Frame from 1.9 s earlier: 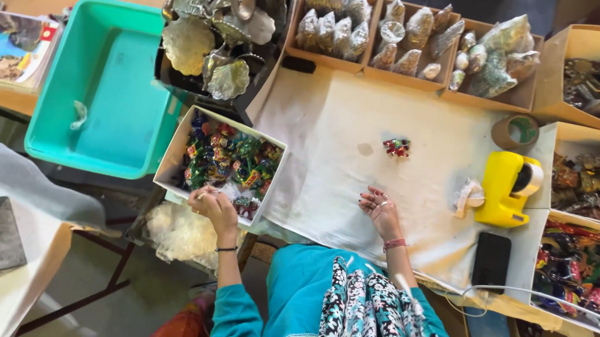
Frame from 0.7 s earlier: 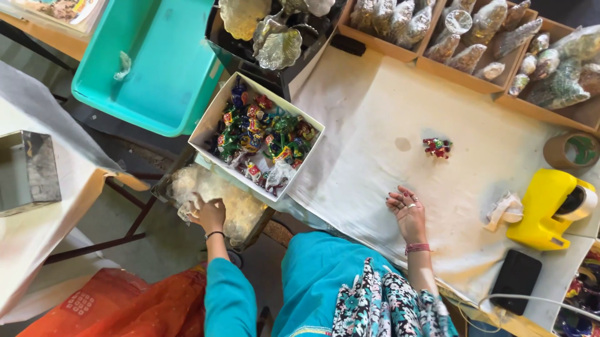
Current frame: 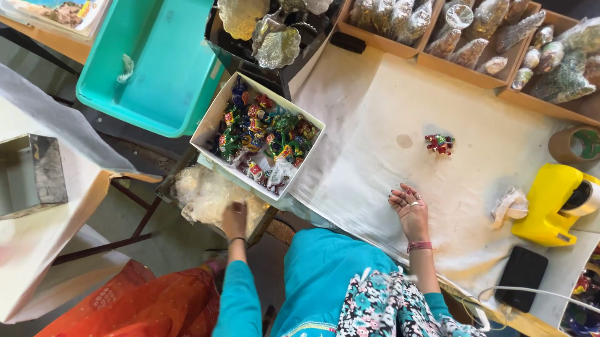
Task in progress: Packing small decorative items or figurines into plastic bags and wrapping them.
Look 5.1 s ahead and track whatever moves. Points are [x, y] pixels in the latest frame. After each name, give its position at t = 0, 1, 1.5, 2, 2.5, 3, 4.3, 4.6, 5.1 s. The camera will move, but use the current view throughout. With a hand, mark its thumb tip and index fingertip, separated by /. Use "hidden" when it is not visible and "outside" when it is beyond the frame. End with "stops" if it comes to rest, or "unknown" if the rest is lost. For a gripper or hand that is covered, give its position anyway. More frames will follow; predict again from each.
clear bubble wrap sheet: hidden hidden [249, 222] [405, 150] [407, 181] [403, 183] [389, 200] [378, 177] [377, 198]
left hand: [246, 202]/[241, 206] [219, 197]/[217, 201] [217, 197]/[224, 196] [386, 176]/[377, 139] [374, 182]/[383, 168] [365, 166]/[366, 155] [377, 170]/[380, 178] [344, 156]/[358, 157] [377, 183]/[379, 181]
right hand: [409, 192]/[404, 185] [411, 192]/[405, 187] [404, 193]/[399, 189] [406, 183]/[404, 173] [437, 196]/[433, 187] [444, 200]/[444, 196] [357, 224]/[360, 213] [392, 212]/[404, 195] [400, 227]/[398, 221]

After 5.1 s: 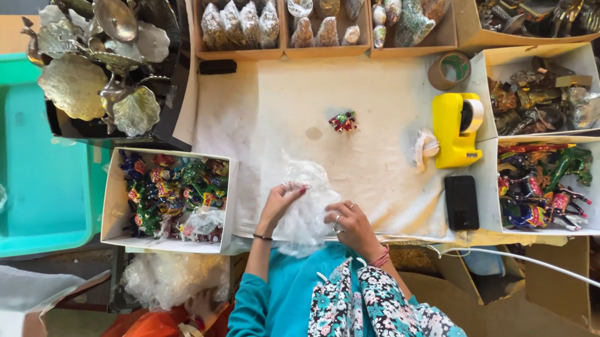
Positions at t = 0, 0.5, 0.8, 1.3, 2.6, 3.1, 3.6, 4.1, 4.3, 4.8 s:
clear bubble wrap sheet: [306, 208] [353, 199] [394, 189] [378, 187] [399, 154] [364, 170] [382, 170] [292, 223] [301, 222] [354, 186]
ragged strip of clear plastic wrap: hidden [281, 195] [282, 191] [281, 188] [255, 217] [229, 210] [281, 207] [270, 182] [263, 185] [268, 186]
left hand: [302, 191]/[304, 188] [265, 186]/[265, 181] [250, 188]/[254, 180] [263, 194]/[262, 184] [210, 219]/[220, 214] [184, 226]/[191, 209] [261, 215]/[256, 197] [271, 212]/[261, 184] [239, 211]/[243, 186] [256, 206]/[250, 187]
right hand: [336, 224]/[329, 222] [387, 207]/[386, 198] [423, 198]/[425, 197] [394, 188]/[401, 193] [387, 180]/[362, 173] [367, 191]/[360, 178] [383, 184]/[397, 178] [303, 239]/[308, 204] [316, 236]/[314, 228] [367, 194]/[366, 179]

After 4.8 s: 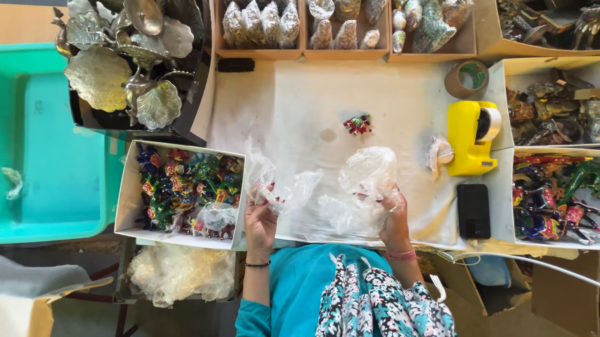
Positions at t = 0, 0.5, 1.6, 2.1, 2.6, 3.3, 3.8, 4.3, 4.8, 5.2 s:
clear bubble wrap sheet: [364, 187] [380, 180] [384, 160] [362, 172] [362, 178] [360, 178] [360, 159] [356, 147] [347, 164] [341, 164]
ragged strip of clear plastic wrap: [277, 183] [283, 185] [290, 203] [283, 203] [231, 185] [238, 179] [245, 170] stops
left hand: [264, 202]/[259, 182] [275, 210]/[274, 183] [292, 205]/[292, 204] [272, 204]/[273, 195] [215, 203]/[203, 187] [232, 186]/[235, 178] [350, 171]/[353, 171] [321, 133]/[327, 133] [312, 162]/[315, 165] [313, 164]/[315, 169]
right hand: [377, 196]/[376, 180] [404, 192]/[383, 178] [394, 177]/[389, 163] [385, 175]/[368, 177] [382, 179]/[373, 176] [375, 182]/[364, 183] [364, 176]/[360, 168] [407, 145]/[402, 144] [390, 162]/[390, 158] [365, 162]/[379, 140]

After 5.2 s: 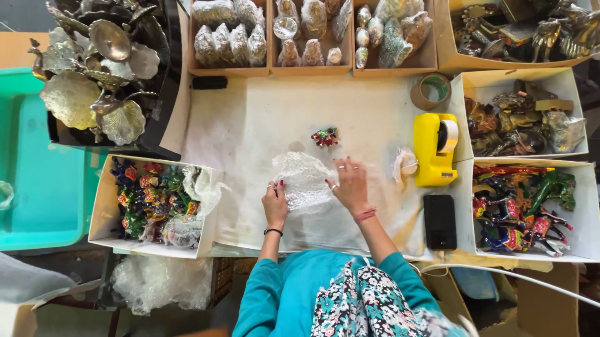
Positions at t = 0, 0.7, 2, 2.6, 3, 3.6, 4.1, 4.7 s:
small red and green painted figurine: [324, 138] [324, 138] [324, 138] [324, 138] [324, 138] [324, 138] [324, 138] [317, 159]
clear bubble wrap sheet: [306, 182] [320, 181] [314, 184] [319, 178] [317, 193] [326, 183] [329, 186] [321, 182]
left hand: [280, 182]/[282, 186] [297, 182]/[281, 172] [289, 207]/[287, 211] [329, 186]/[327, 167] [300, 217]/[294, 192] [324, 179]/[318, 162] [332, 191]/[315, 162] [330, 190]/[304, 160]
right hand: [329, 179]/[340, 158] [355, 162]/[355, 165] [315, 191]/[327, 158] [324, 192]/[326, 164] [311, 196]/[324, 159] [327, 186]/[323, 163] [337, 177]/[336, 161] [321, 168]/[323, 145]

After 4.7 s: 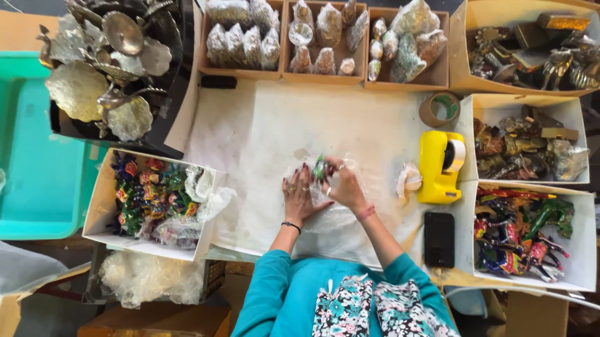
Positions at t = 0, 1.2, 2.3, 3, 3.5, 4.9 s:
small red and green painted figurine: [322, 169] [320, 194] stops
clear bubble wrap sheet: [323, 192] [318, 194] [326, 185] [324, 184] [316, 183] [320, 180]
left hand: [332, 201]/[307, 169] [316, 234]/[321, 224] [313, 179]/[310, 176] [311, 177]/[312, 176] [329, 211]/[331, 196] [322, 210]/[332, 194]
right hand: [325, 179]/[329, 156] [326, 201]/[326, 186] [337, 182]/[341, 176] [336, 177]/[338, 171] [337, 175]/[337, 168] [350, 167]/[343, 170]

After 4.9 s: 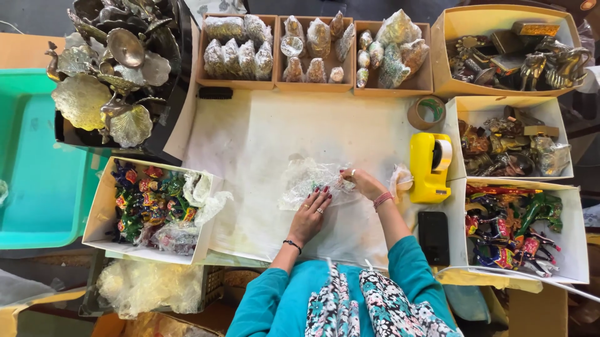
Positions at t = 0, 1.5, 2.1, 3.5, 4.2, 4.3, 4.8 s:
left hand: [320, 213]/[329, 197] [319, 216]/[329, 200] [318, 215]/[329, 197] [337, 213]/[344, 194] [338, 215]/[346, 200] stops
right hand: [346, 171]/[339, 175] [359, 176]/[357, 179] [352, 175]/[353, 176] [353, 189]/[355, 185] [370, 176]/[368, 181] [366, 176]/[366, 180] [358, 176]/[360, 178]

